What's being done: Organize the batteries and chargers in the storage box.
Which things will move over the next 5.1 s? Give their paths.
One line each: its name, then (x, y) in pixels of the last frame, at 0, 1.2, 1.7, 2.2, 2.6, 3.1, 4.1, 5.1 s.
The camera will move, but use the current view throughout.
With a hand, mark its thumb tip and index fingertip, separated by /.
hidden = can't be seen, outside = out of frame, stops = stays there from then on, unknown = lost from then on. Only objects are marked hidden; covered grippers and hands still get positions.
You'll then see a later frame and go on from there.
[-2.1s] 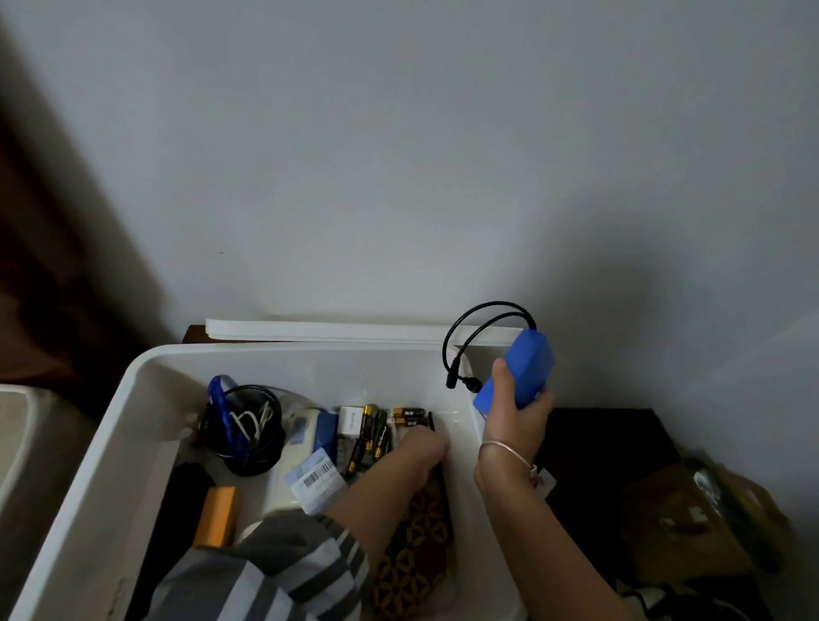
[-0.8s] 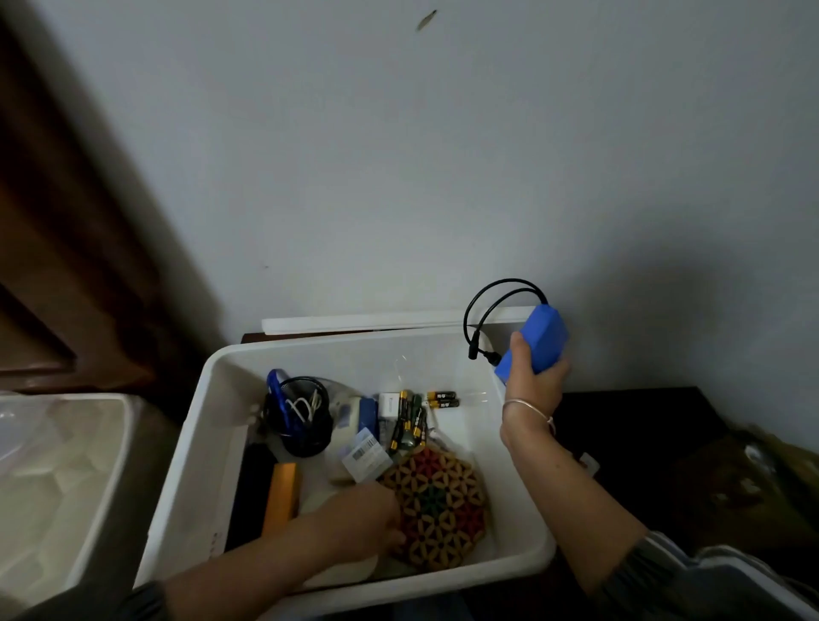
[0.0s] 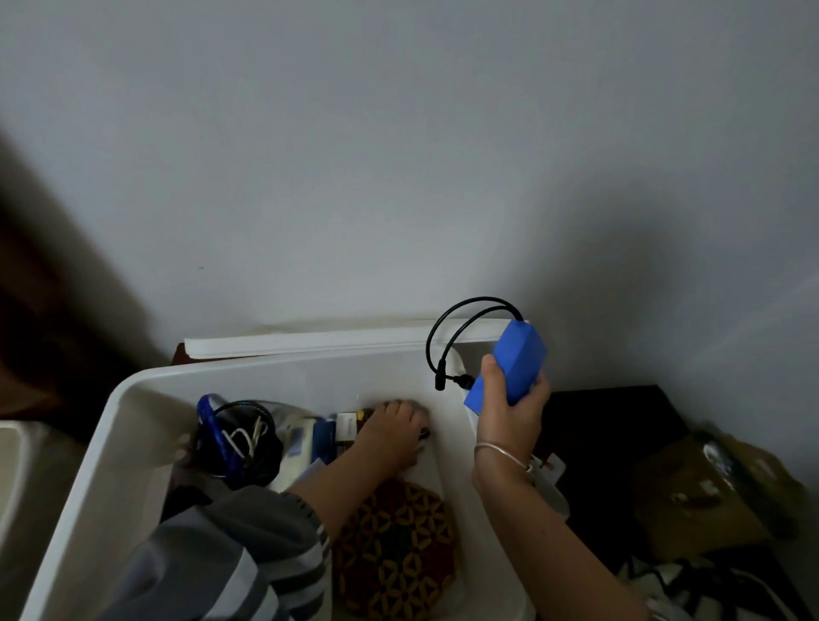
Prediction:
blue battery pack with black cables: (511, 364) (510, 365) (512, 363) (482, 373) (426, 416) (418, 407) (427, 420) (436, 429)
bunch of black, gold and silver batteries: (424, 431) hidden (425, 398) (243, 484) (201, 514) (219, 523) (227, 531) (232, 530)
left hand: (417, 440)/(416, 403) (407, 424)/(413, 406) (395, 419)/(418, 382) (248, 444)/(249, 459) (202, 485)/(221, 482) (216, 488)/(239, 484) (231, 488)/(260, 482) (230, 493)/(259, 488)
right hand: (488, 358)/(528, 358) (485, 360)/(527, 357) (488, 358)/(526, 358) (471, 384)/(453, 373) (388, 434)/(386, 429) (415, 425)/(414, 429) (432, 434)/(431, 415) (417, 434)/(414, 424)

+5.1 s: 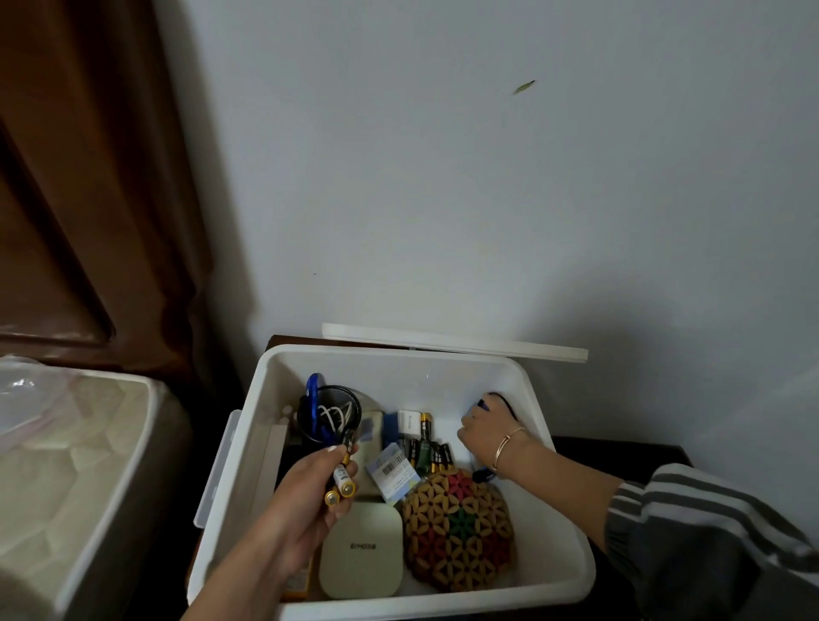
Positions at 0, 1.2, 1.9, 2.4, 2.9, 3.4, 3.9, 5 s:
bunch of black, gold and silver batteries: (342, 480) (319, 478) (336, 493) (440, 447) (457, 428) (459, 428) (458, 419) (459, 420)
left hand: (348, 448)/(365, 451) (336, 443)/(352, 443) (353, 458)/(365, 466) (447, 446)/(448, 455) (455, 431)/(450, 439) (450, 428)/(455, 428) (454, 420)/(458, 406) (460, 414)/(459, 432)
right hand: (479, 436)/(474, 429) (479, 451)/(509, 459) (484, 455)/(476, 427) (515, 398)/(522, 395) stops

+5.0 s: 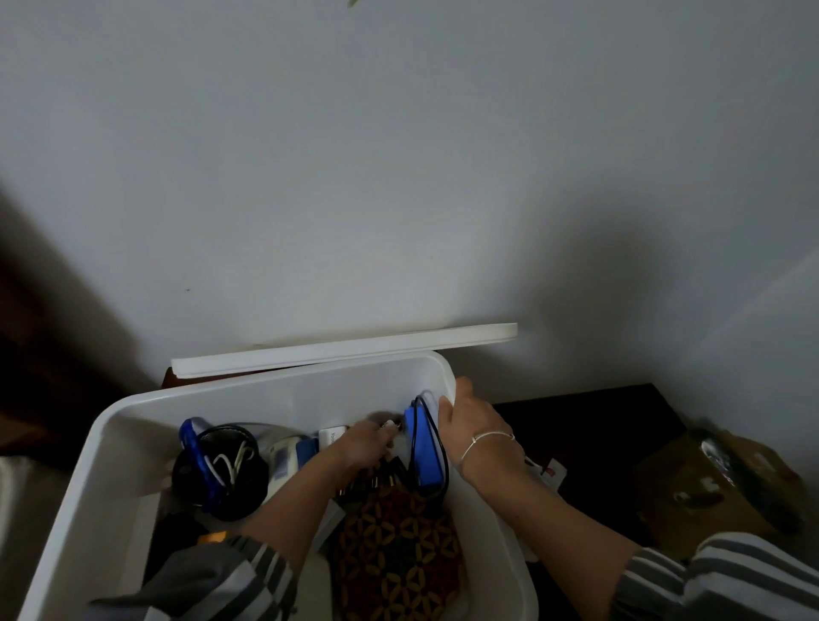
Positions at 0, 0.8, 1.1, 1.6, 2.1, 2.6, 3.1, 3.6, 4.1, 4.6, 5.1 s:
left hand: (395, 420)/(396, 441) (376, 443)/(378, 423) (383, 424)/(392, 410) (398, 435)/(407, 422) (385, 427)/(398, 408) (382, 440)/(395, 427) (391, 462)/(377, 439) (385, 453)/(392, 422) (390, 456)/(395, 435) (396, 460)/(406, 453) (391, 461)/(392, 445)

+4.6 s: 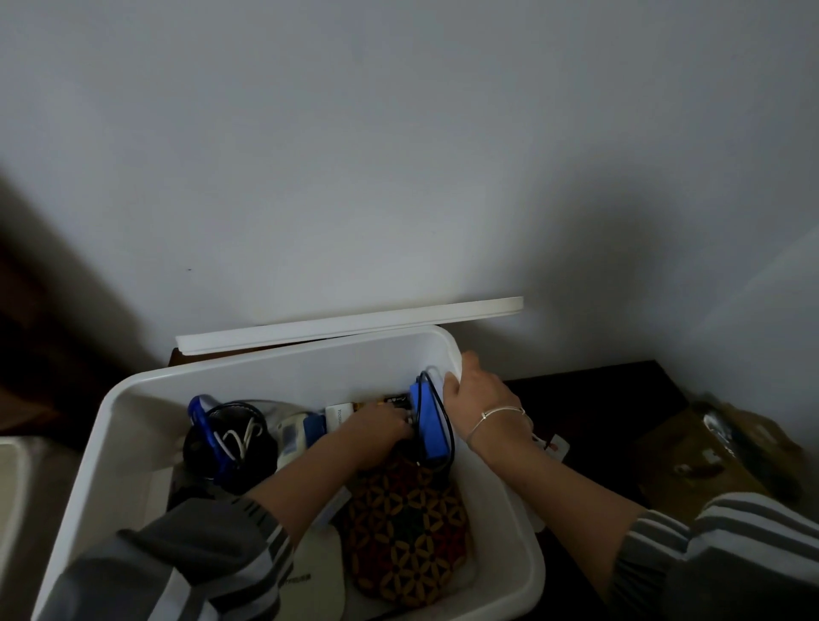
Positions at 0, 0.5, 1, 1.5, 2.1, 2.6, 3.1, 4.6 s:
bunch of black, gold and silver batteries: (402, 406) (398, 411) (396, 425) stops
left hand: (401, 435)/(411, 429) (397, 436)/(397, 422) (394, 440)/(393, 417) (366, 405)/(361, 390) (369, 419)/(367, 402) (365, 415)/(365, 416) (396, 406)/(398, 397) (354, 454)/(335, 413)

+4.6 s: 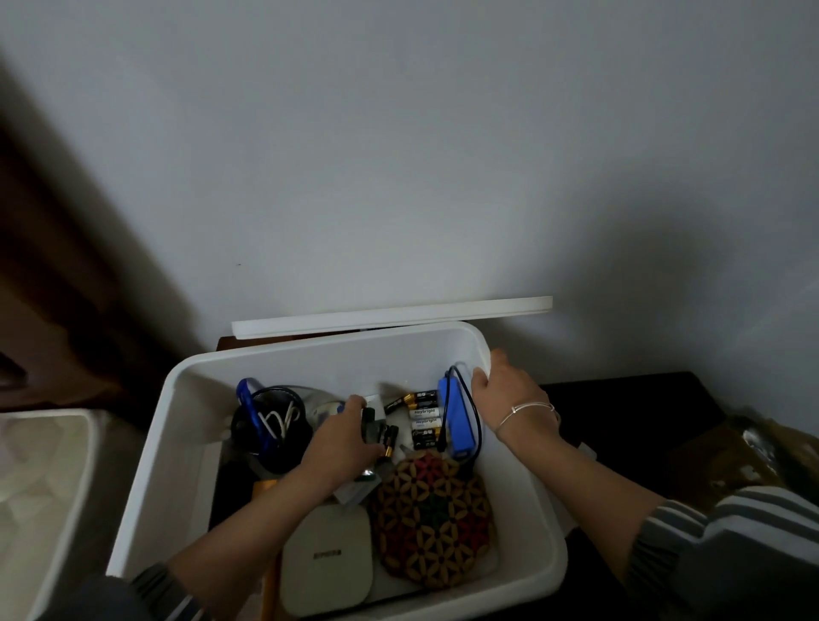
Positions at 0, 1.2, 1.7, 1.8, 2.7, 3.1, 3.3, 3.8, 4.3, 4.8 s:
bunch of black and gold batteries: (388, 439) (390, 434) (402, 439) (402, 438) (421, 404) stops
left hand: (383, 442)/(366, 403) (381, 431)/(374, 426) (381, 434)/(379, 428) (379, 432)/(379, 426) (402, 408)/(404, 403) (420, 406)/(431, 378) (395, 401)/(403, 383) (397, 406)/(397, 396) (407, 398)/(409, 392) (417, 418)/(422, 384)

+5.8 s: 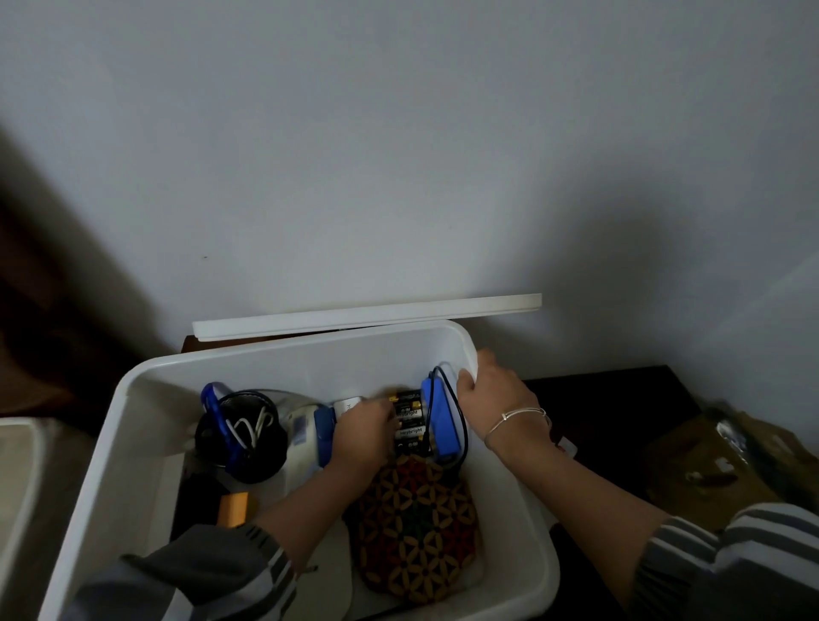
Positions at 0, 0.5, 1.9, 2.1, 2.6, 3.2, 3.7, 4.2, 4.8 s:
small clear sachet: hidden hidden hidden hidden hidden (380, 445) (362, 420) (287, 426) (269, 414)
left hand: (389, 412)/(391, 408) (371, 422)/(375, 414) (380, 442)/(382, 434) (383, 441)/(380, 436) (384, 437)/(379, 436) (381, 440)/(379, 443) (356, 392)/(356, 391) (272, 392)/(281, 394) (243, 381)/(251, 379)
right hand: (465, 366)/(476, 366) (464, 367)/(476, 366) (464, 365)/(476, 366) (464, 366)/(476, 367) (464, 365)/(476, 365) (464, 365)/(476, 367) (466, 366)/(480, 367) (373, 433)/(370, 436) (385, 438)/(387, 446)

